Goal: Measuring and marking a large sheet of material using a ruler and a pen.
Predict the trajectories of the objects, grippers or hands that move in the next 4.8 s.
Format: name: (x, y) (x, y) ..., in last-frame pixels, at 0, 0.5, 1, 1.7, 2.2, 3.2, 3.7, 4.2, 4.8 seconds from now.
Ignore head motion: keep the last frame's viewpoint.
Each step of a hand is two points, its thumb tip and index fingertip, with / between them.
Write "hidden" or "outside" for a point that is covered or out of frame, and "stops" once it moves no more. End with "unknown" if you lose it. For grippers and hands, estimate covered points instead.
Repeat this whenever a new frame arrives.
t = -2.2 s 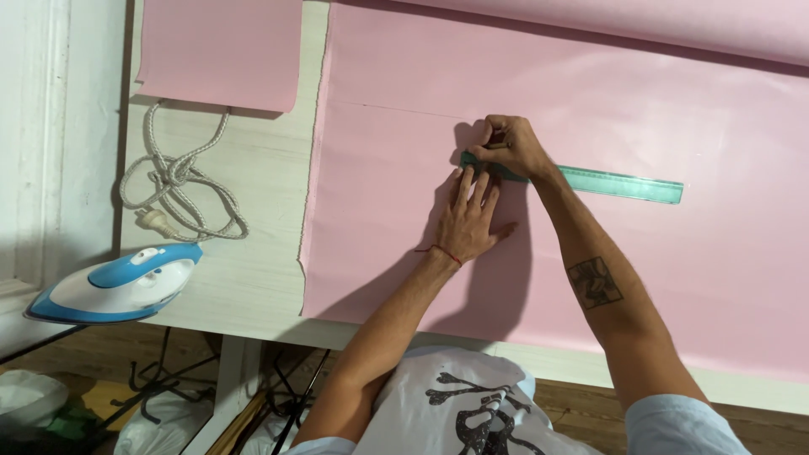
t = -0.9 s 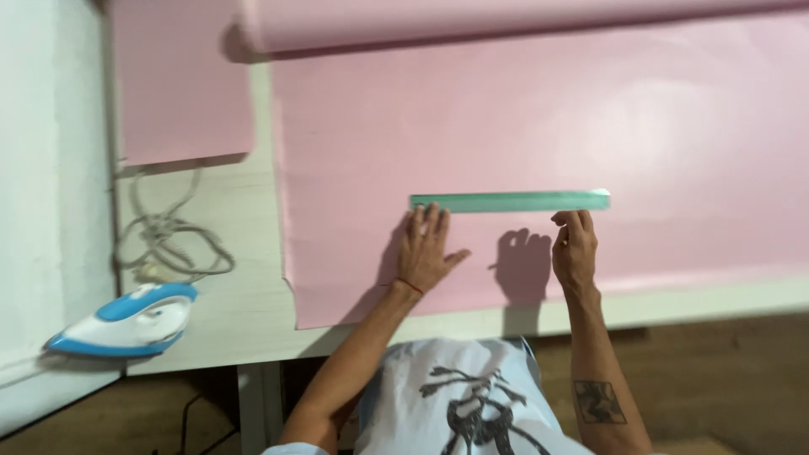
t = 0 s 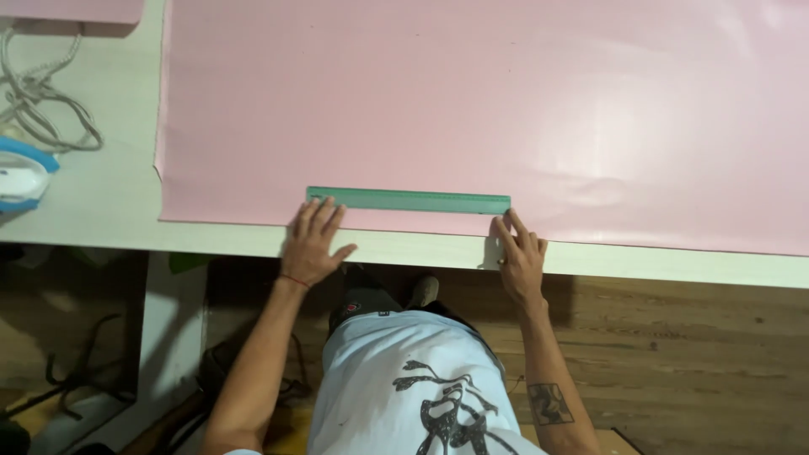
green plastic ruler: (408, 201) (411, 197) (412, 198) (412, 202) (405, 206) (406, 200) (399, 201) (401, 203) (392, 199)
dark pen: (504, 253) (504, 256) (503, 256) (503, 258) (511, 234) (332, 174) (328, 178) (337, 179) (353, 146)
left hand: (355, 246)/(339, 206) (363, 243)/(347, 200) (364, 244)/(347, 202) (364, 248)/(350, 207) (361, 256)/(342, 212) (359, 271)/(343, 219) (354, 274)/(337, 219) (357, 273)/(340, 218) (361, 272)/(332, 209)
right hand: (512, 247)/(498, 219) (510, 246)/(504, 217) (514, 245)/(507, 216) (514, 249)/(507, 219) (514, 220)/(510, 219) (318, 189)/(329, 183) (312, 192)/(326, 186) (321, 190)/(333, 185) (338, 140)/(352, 145)

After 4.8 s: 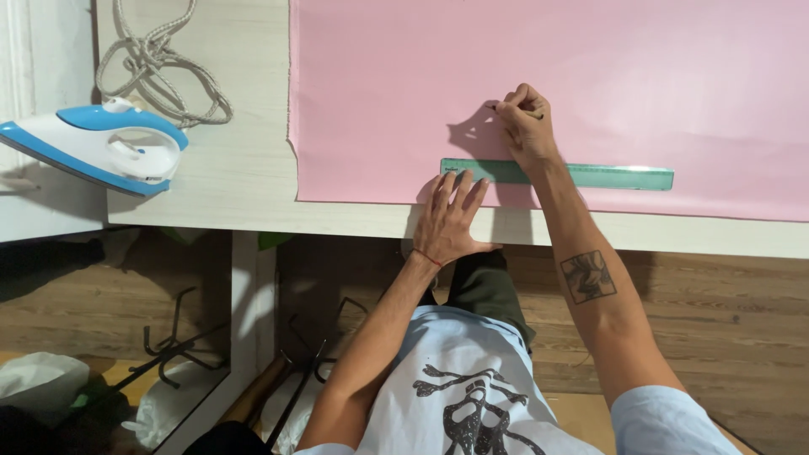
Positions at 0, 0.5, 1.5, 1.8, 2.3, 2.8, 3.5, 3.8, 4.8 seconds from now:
green plastic ruler: (557, 174) (558, 174) (559, 176) (556, 173) (557, 174) (556, 175) (549, 185) (423, 167) (410, 109)
dark pen: (518, 111) (522, 112) (474, 144) (472, 144) (473, 141) (472, 141) (555, 123) (617, 175) (571, 218)
left hand: (502, 250)/(483, 180) (502, 250)/(483, 179) (504, 247)/(480, 189) (504, 251)/(477, 191) (504, 249)/(479, 188) (506, 250)/(478, 188) (497, 249)/(475, 185) (414, 173)/(369, 123) (404, 140)/(408, 47)
right hand: (500, 103)/(517, 111) (504, 103)/(520, 108) (454, 155)/(469, 150) (452, 153)/(469, 150) (454, 152)/(470, 148) (454, 151)/(472, 148) (544, 112)/(536, 105) (609, 166)/(596, 156) (568, 205)/(563, 195)

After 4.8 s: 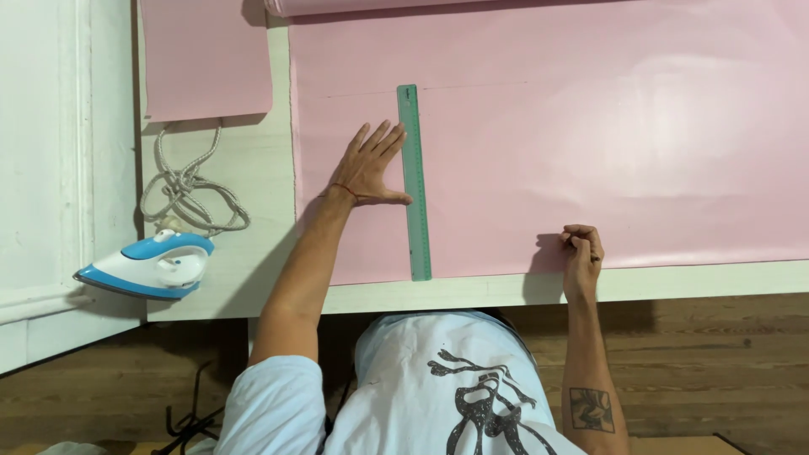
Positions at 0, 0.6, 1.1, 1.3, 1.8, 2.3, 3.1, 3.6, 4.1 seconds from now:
dark pen: (582, 250) (585, 254) (584, 252) (585, 251) (585, 252) (539, 197) (445, 106) (439, 105) (456, 292)
right hand: (576, 238)/(568, 230) (579, 242)/(574, 234) (580, 241)/(573, 233) (579, 241)/(573, 234) (580, 240)/(574, 232) (535, 186)/(539, 183) (432, 103)/(441, 105) (428, 104)/(440, 108) (452, 303)/(456, 294)

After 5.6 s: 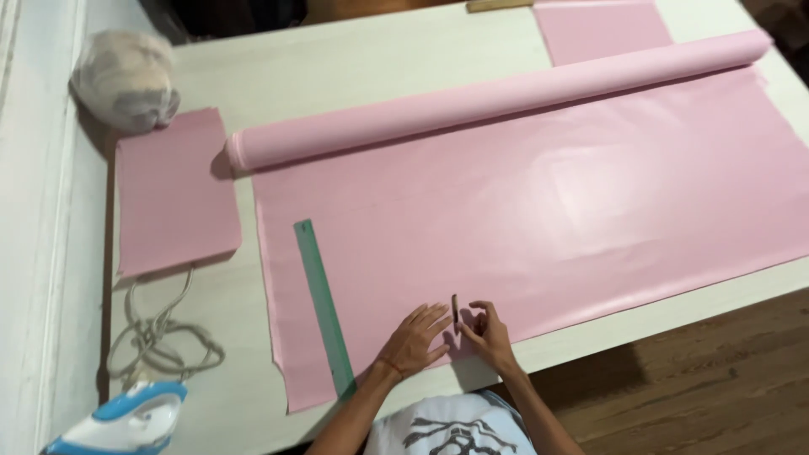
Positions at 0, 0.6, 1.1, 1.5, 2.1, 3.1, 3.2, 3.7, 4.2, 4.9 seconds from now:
left hand: (450, 351)/(451, 317) (381, 348)/(403, 295) (383, 347)/(405, 294) stops
right hand: (460, 326)/(473, 307) (440, 326)/(453, 317) (436, 315)/(452, 304) (441, 301)/(453, 303) (440, 301)/(452, 301) stops

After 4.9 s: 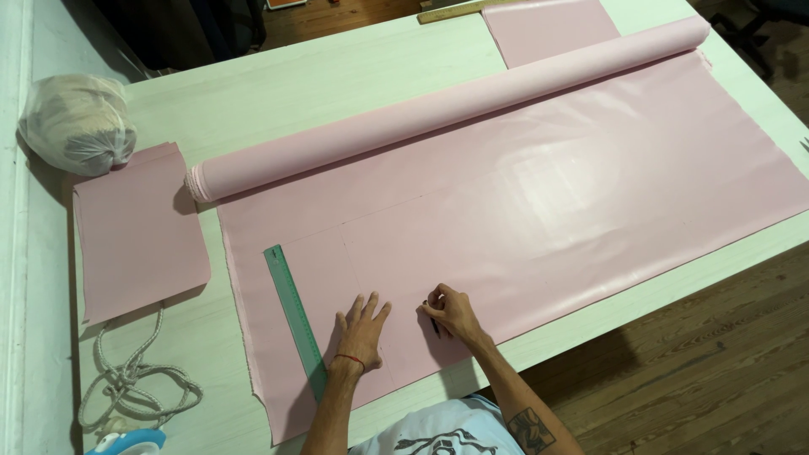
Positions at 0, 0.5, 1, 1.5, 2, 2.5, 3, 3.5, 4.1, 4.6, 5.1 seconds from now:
left hand: (369, 362)/(388, 304) (368, 360)/(387, 303) (367, 358)/(387, 302) (370, 359)/(388, 300) (368, 358)/(387, 302) (504, 413)/(527, 372) outside outside (376, 434)/(444, 415) (366, 438)/(443, 421) (368, 451)/(452, 432)

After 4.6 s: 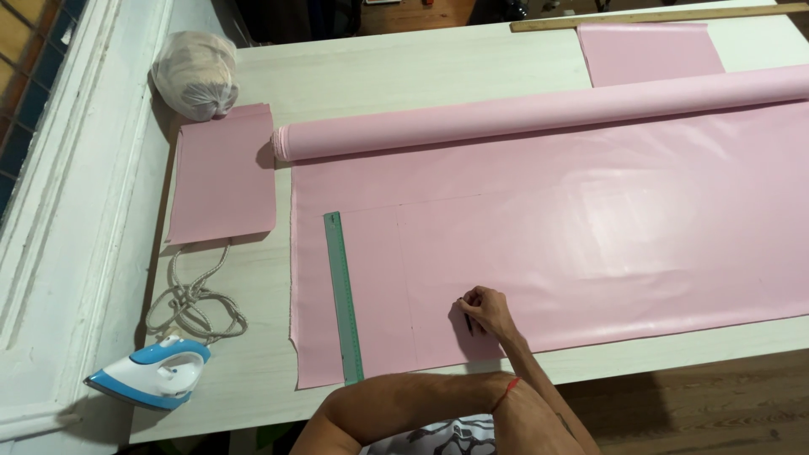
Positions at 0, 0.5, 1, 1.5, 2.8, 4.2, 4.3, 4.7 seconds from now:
left hand: (388, 416)/(463, 418) (387, 427)/(469, 430) outside outside outside outside outside outside

